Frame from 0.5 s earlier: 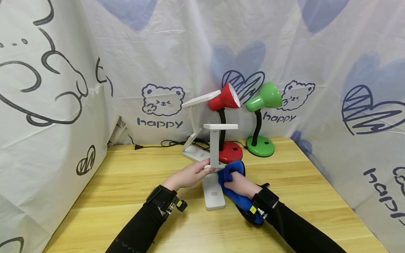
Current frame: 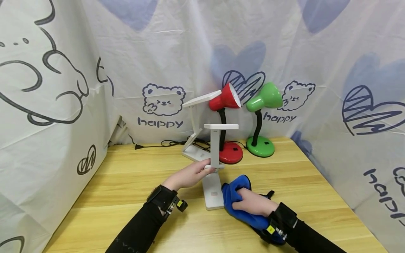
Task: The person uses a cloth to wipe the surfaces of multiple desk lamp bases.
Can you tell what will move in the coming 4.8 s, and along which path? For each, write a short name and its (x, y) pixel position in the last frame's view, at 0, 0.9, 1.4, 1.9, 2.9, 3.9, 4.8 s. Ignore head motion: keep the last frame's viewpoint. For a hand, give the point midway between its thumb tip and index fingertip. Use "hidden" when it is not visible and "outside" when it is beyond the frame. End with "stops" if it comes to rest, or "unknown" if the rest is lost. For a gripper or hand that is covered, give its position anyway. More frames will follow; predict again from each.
blue cloth with black trim: (247, 214) (239, 198) (241, 198) (234, 208) (204, 213) (209, 210) (218, 207)
right hand: (235, 204) (227, 187) (234, 211) (225, 209) (199, 207) (212, 207) (222, 206)

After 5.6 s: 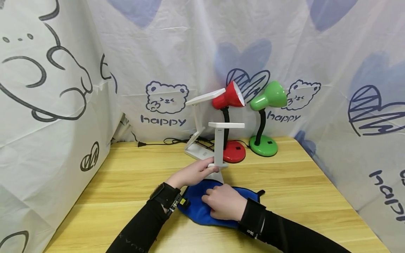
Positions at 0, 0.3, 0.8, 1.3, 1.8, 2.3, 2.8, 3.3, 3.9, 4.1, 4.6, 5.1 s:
blue cloth with black trim: (209, 208) (209, 202) (224, 189) (225, 192) (216, 211) (223, 192) (224, 190) (221, 204) (224, 192) (223, 190) (218, 206) (225, 218)
right hand: (208, 207) (203, 197) (199, 185) (202, 192) (205, 216) (198, 188) (196, 181) (204, 209) (198, 186) (195, 179) (205, 204) (222, 213)

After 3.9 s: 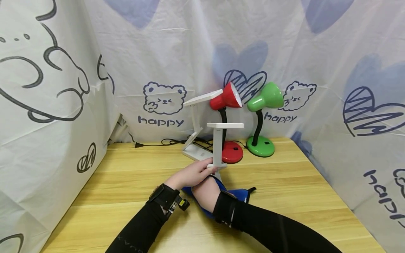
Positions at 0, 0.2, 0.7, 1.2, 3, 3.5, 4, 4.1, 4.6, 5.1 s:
blue cloth with black trim: (221, 193) (220, 190) (216, 206) (223, 218) (226, 177) (231, 175) (225, 174) (225, 174) (232, 174) hidden
right hand: (196, 187) (193, 180) (203, 205) (220, 213) (203, 161) (213, 162) (207, 164) (207, 164) (214, 160) unknown

